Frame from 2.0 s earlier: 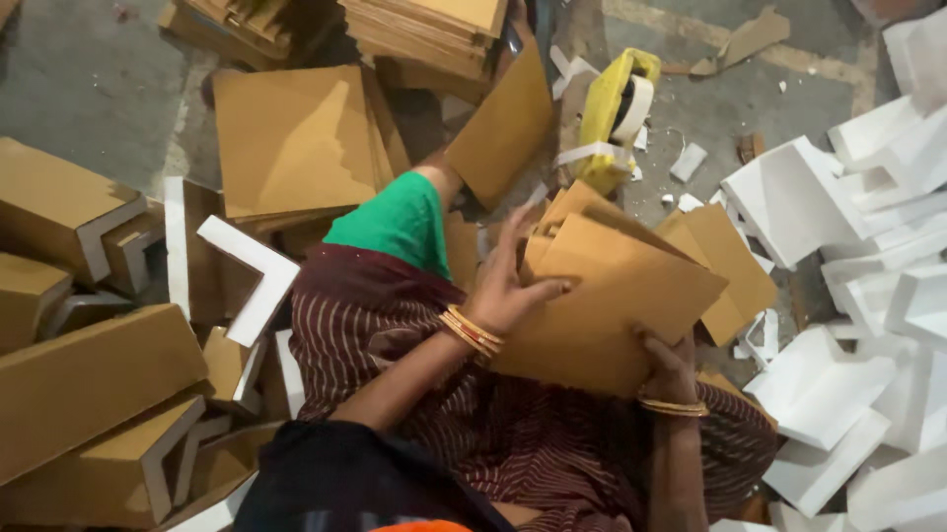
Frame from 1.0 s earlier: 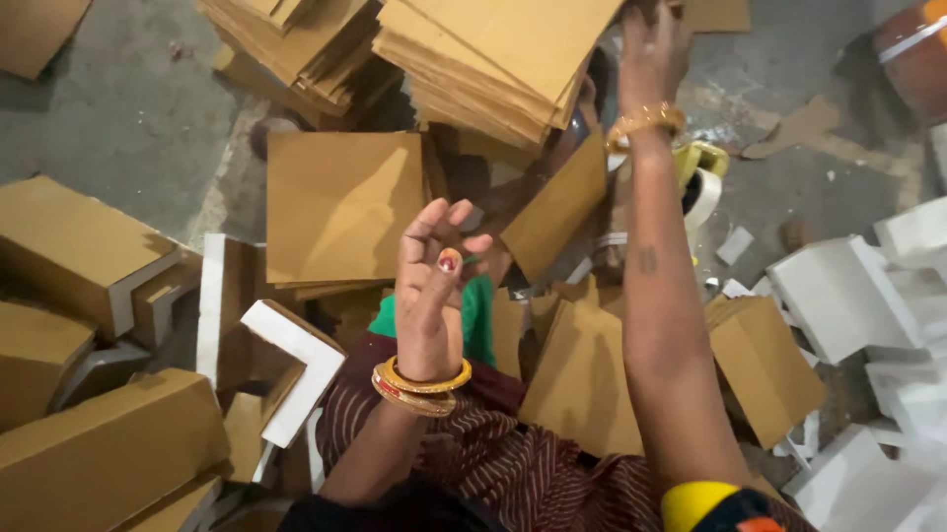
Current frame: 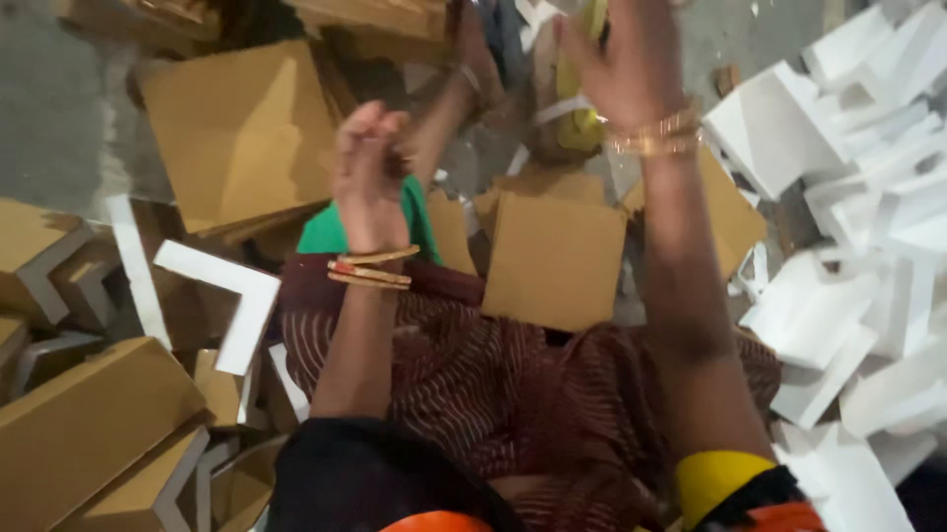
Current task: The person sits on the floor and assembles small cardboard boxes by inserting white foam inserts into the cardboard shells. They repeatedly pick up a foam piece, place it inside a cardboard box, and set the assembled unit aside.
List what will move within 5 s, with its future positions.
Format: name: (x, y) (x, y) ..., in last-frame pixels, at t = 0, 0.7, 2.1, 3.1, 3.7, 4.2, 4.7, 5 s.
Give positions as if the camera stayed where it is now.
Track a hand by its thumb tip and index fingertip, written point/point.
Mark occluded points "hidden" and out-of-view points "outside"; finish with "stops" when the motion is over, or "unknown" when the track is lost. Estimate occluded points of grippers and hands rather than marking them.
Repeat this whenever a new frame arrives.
stack of cardboard sheets: (553, 262) (530, 260) (540, 262) (542, 244) (576, 253) (557, 284) stops
white L-shaped foam piece: (811, 310) (811, 310) (811, 310) (811, 310) (811, 310) (804, 308) (794, 259) (571, 280)
left hand: (382, 134)/(380, 117) (511, 254)/(465, 232) (500, 275)/(485, 249) (528, 311)/(528, 311) (559, 339)/(561, 318) (527, 231)/(542, 178) (530, 218)/(547, 163) (530, 208)/(556, 153)
right hand: (578, 35)/(602, 2) (568, 273)/(586, 255) (578, 286)/(598, 270) (572, 219)/(568, 186) (646, 245)/(662, 217) (794, 348)/(847, 344) (825, 335)/(879, 330) (614, 290)/(618, 262)

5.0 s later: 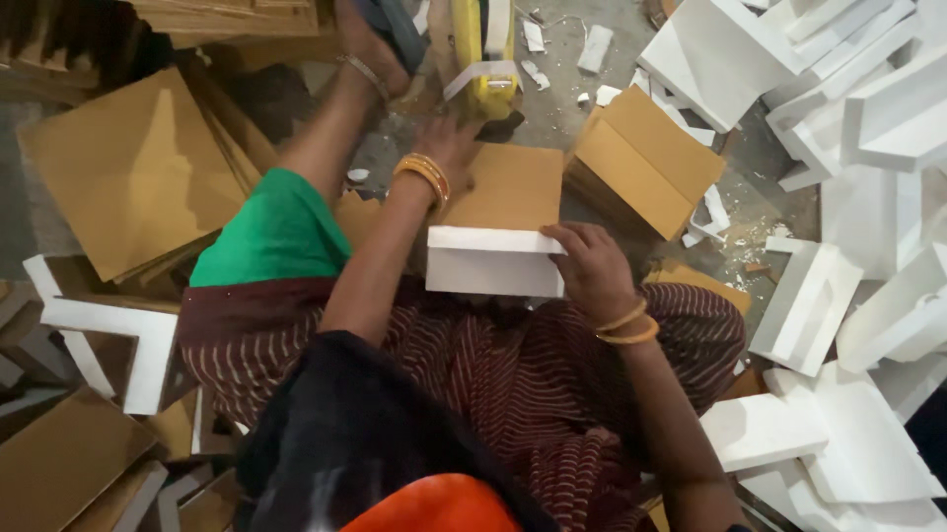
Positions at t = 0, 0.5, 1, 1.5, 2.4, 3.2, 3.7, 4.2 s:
large creased cardboard sheet: (500, 195) (498, 188) (504, 180) (516, 154) (479, 168) (485, 165) (485, 158) (483, 141)
white L-shaped foam piece: (496, 259) (510, 252) (504, 229) (527, 200) (490, 211) (489, 181) (484, 172) (471, 154)
small creased cardboard sheet: (648, 158) (648, 158) (648, 158) (636, 145) (476, 273) (475, 224) (480, 214) (480, 192)
left hand: (467, 186)/(480, 121) (490, 234)/(483, 195) (466, 202)/(469, 174) (474, 205)/(472, 173) (477, 196)/(479, 166) (464, 203)/(475, 165) (463, 194)/(468, 158) (459, 180)/(466, 155)
right hand: (554, 257)/(550, 227) (548, 233)/(546, 203) (515, 211)/(528, 175) (643, 179)/(687, 123) (571, 250)/(565, 242) (540, 203)/(596, 152) (511, 201)/(561, 152) (554, 260)/(548, 261)

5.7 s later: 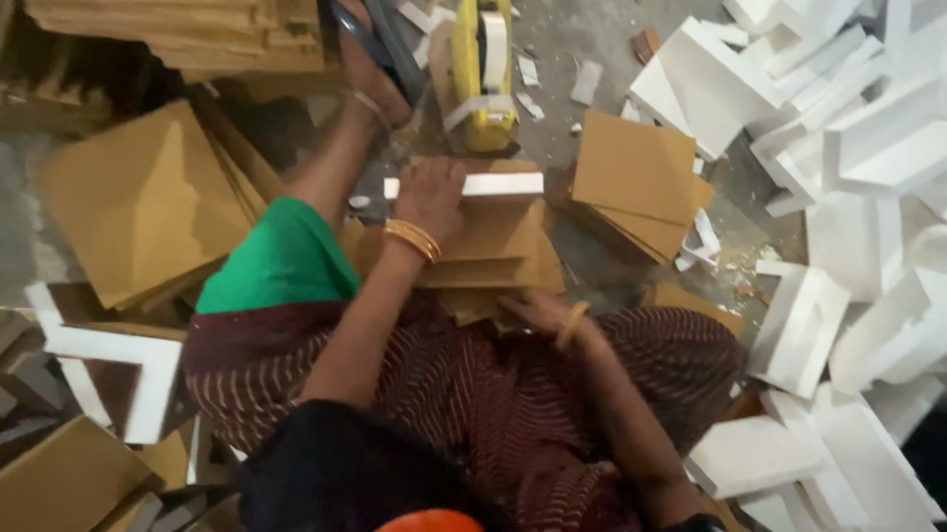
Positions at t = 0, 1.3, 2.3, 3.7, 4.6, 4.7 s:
white L-shaped foam piece: (476, 185) (475, 165) (481, 175) (511, 190) (544, 165) (544, 163)
small creased cardboard sheet: (485, 229) (478, 216) (490, 222) (507, 233) (548, 206) (550, 204)
left hand: (455, 195)/(458, 173) (464, 192)/(459, 160) (465, 189)/(467, 167) (467, 205)/(460, 180) (488, 179)/(497, 159) (500, 172)/(498, 160)
right hand: (505, 300)/(506, 298) (518, 189)/(521, 199) (525, 155)/(521, 144) (510, 97)/(515, 97) (500, 195)/(495, 193) (498, 196)/(494, 195)

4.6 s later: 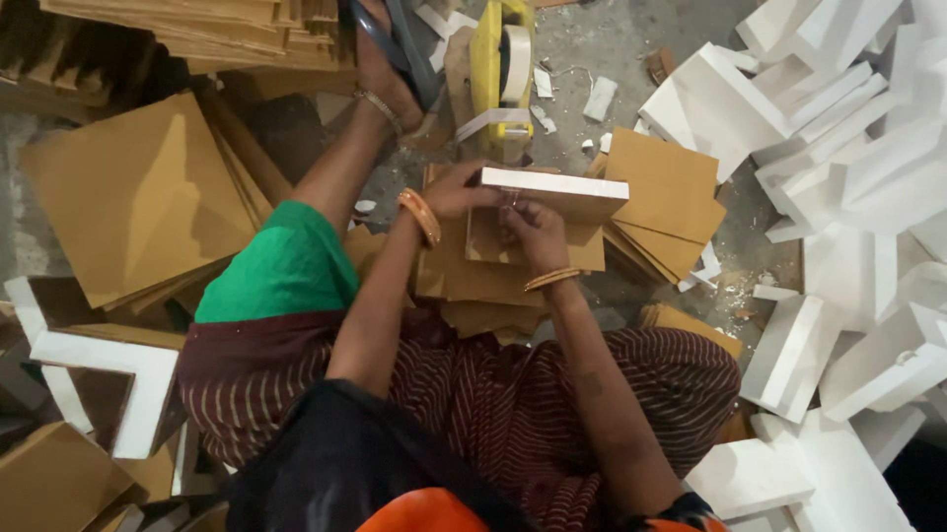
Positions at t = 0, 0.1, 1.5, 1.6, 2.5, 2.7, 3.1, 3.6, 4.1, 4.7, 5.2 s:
white L-shaped foam piece: (553, 185) (554, 183) (533, 183) (534, 185) (533, 202) (531, 201) (525, 216) (485, 212) (494, 211) (493, 194) (497, 196)
small creased cardboard sheet: (555, 226) (557, 225) (521, 230) (522, 233) (527, 243) (524, 243) (520, 262) (505, 252) (494, 253) (493, 244) (498, 246)
left hand: (496, 196)/(506, 175) (508, 190)/(506, 176) (483, 205)/(487, 168) (485, 200)/(486, 171) (471, 214)/(475, 186) (467, 217)/(477, 180) (489, 230)/(473, 190) (461, 241)/(466, 205) (476, 216)/(479, 193) (476, 211)/(479, 188) (476, 224)/(483, 190)
right hand: (507, 212)/(501, 209) (505, 213)/(500, 210) (503, 153)/(508, 151) (500, 153)/(505, 151) (511, 187)/(510, 185) (519, 182)/(538, 173) (522, 234)/(529, 200) (525, 287)/(523, 271) (527, 114)/(527, 129) (529, 223)/(525, 225) (543, 215)/(545, 200)

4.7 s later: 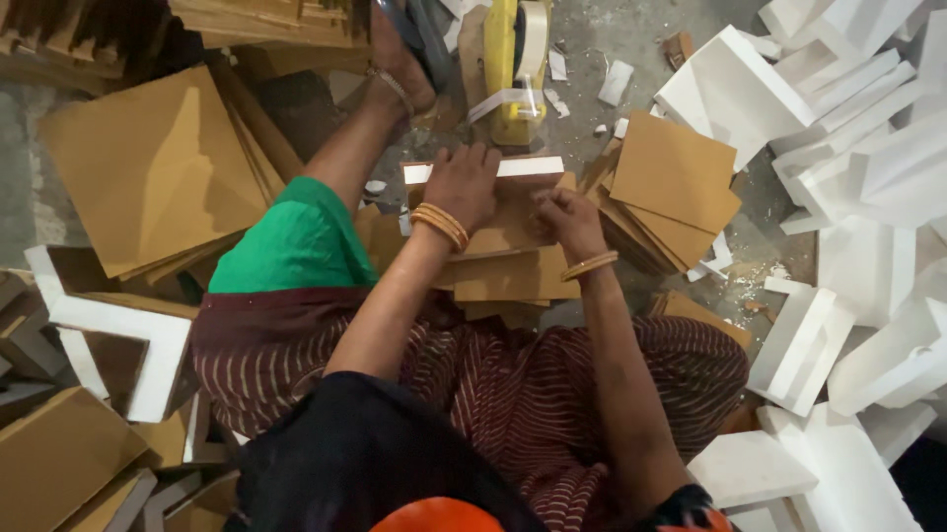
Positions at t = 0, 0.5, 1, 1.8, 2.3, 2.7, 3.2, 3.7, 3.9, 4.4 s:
large creased cardboard sheet: hidden hidden hidden hidden (516, 164) (524, 164) (568, 158) hidden hidden hidden
white L-shaped foam piece: (506, 168) (509, 172) (500, 167) (514, 187) (516, 182) (528, 180) (573, 172) (566, 169) (567, 165) (557, 162)
small creased cardboard sheet: (505, 220) (509, 223) (508, 222) (507, 232) (506, 226) (521, 222) (583, 215) (579, 212) (534, 211) (542, 210)
left hand: (488, 186)/(492, 162) (487, 198)/(496, 163) (490, 192)/(491, 167) (490, 200)/(506, 177) (451, 193)/(464, 157) (471, 195)/(484, 159) (507, 180)/(517, 148) (524, 183)/(512, 158) (515, 186)/(508, 155) (499, 182)/(504, 151)
right hand: (541, 201)/(537, 203) (555, 195)/(557, 180) (531, 149)/(531, 147) (530, 215)/(529, 184) (566, 176)/(566, 160) (541, 85)/(544, 88) (521, 195)/(514, 189) (513, 198)/(514, 198) (548, 183)/(554, 183) (524, 128)/(530, 133)

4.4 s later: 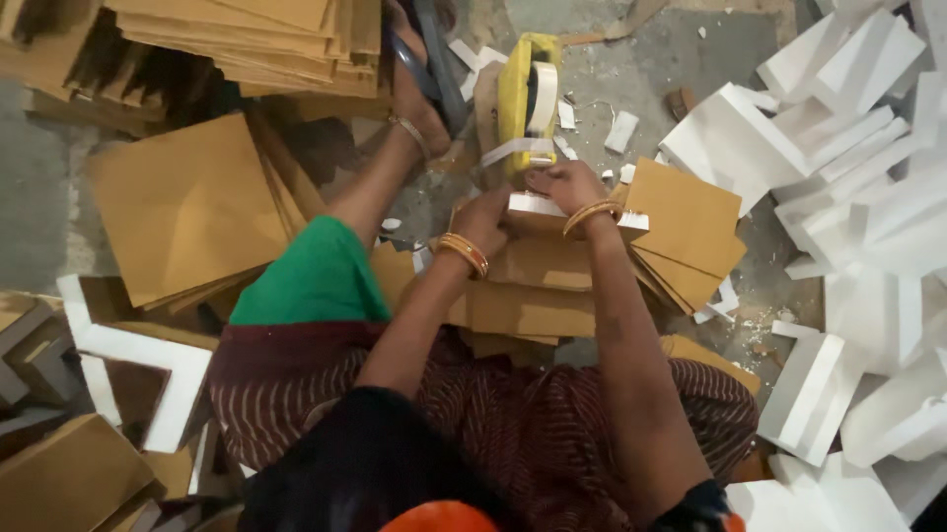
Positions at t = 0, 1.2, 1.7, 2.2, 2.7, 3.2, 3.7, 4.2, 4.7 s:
white L-shaped foam piece: (562, 211) (555, 226) (537, 217) (538, 214) (523, 231) (626, 205) hidden hidden hidden
small creased cardboard sheet: (547, 256) (546, 266) (547, 264) (537, 278) (525, 292) (666, 245) hidden hidden hidden
white L-shaped foam piece: (811, 395) (811, 395) (811, 395) (811, 395) (811, 395) (811, 395) (811, 395) (819, 395) (613, 308)
left hand: (507, 229)/(512, 200) (486, 231)/(497, 213) (493, 232)/(501, 208) (505, 262)/(488, 221) (487, 278)/(467, 229) (499, 293)/(483, 251) (475, 299)/(469, 263) (497, 275)/(500, 226) (489, 249)/(505, 207)
right hand: (532, 179)/(537, 182) (535, 204)/(539, 193) (546, 224)/(553, 200) (571, 271)/(589, 241) (571, 318)/(578, 279) (636, 306)/(644, 285) (425, 313)/(420, 278) (759, 414)/(820, 415) (605, 358)/(615, 338)

